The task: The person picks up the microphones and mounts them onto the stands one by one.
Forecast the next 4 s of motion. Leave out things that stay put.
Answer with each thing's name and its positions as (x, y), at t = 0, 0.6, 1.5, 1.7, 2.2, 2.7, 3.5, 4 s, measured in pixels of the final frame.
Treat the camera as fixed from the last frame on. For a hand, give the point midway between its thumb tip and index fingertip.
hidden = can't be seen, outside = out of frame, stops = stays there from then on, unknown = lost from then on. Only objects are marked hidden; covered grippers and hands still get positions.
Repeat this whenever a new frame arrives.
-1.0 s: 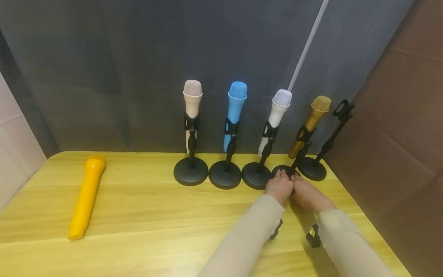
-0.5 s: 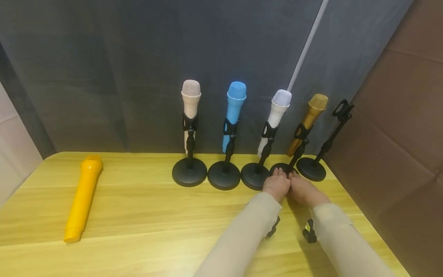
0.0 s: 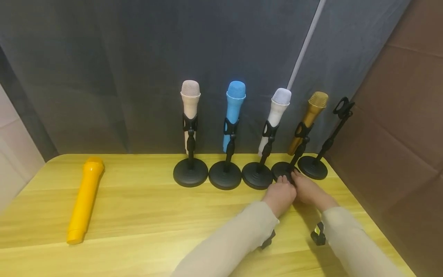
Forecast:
left hand: (278, 188) (262, 211) (151, 200) (131, 199) (90, 196) (81, 201) stops
right hand: (280, 179) (289, 178) (302, 175) (303, 174) (301, 172) (299, 169) (315, 163) (320, 155)

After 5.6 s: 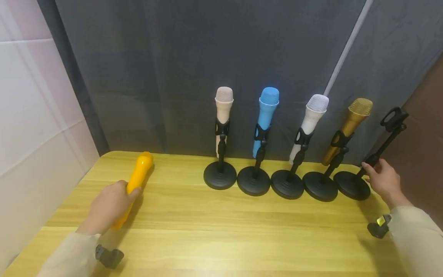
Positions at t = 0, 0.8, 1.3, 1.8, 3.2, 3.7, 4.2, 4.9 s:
yellow microphone: (133, 187) (142, 183) (145, 181) (151, 178) (171, 171) (177, 163) (187, 159) (196, 161)
black microphone stand: (372, 159) (380, 170) (382, 178) (380, 187) (350, 203) (345, 204) (332, 203) (303, 202)
left hand: (126, 192) (136, 180) (141, 177) (148, 175) (169, 169) (176, 160) (185, 158) (197, 163)
right hand: (358, 163) (360, 173) (362, 183) (359, 192) (325, 209) (328, 198) (313, 200) (284, 199)

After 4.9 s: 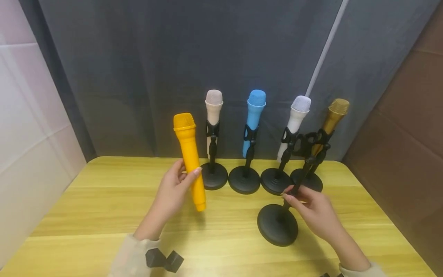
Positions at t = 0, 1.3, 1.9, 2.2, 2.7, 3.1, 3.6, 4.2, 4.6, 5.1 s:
yellow microphone: (191, 160) (192, 158) (194, 159) (194, 158) (198, 145) (205, 135) (217, 132) (227, 129) stops
black microphone stand: (291, 196) (248, 198) (228, 199) stops
left hand: (189, 164) (191, 164) (190, 163) (190, 162) (195, 149) (198, 137) (218, 138) (230, 133) stops
right hand: (274, 194) (230, 200) (211, 203) stops

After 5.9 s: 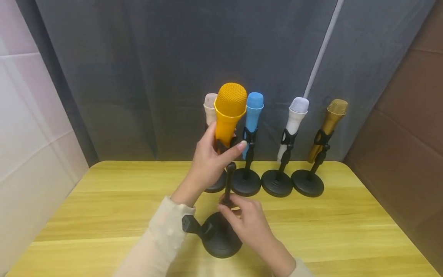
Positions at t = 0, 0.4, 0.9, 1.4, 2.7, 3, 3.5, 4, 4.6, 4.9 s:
left hand: (229, 137) (229, 138) (230, 139) (229, 140) (227, 145) (226, 145) (211, 147) (213, 189) (221, 205) (222, 205)
right hand: (209, 205) (210, 206) (209, 206) (210, 206) (210, 206) (209, 206) (209, 210) (210, 225) (209, 232) (210, 233)

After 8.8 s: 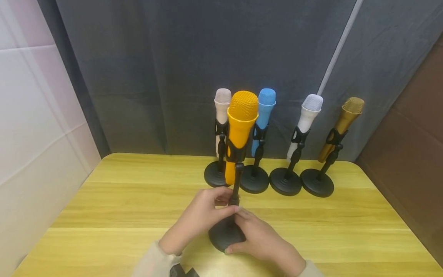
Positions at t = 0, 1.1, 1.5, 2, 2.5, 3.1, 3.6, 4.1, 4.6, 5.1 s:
yellow microphone: (238, 139) (236, 160) (236, 160) (235, 163) stops

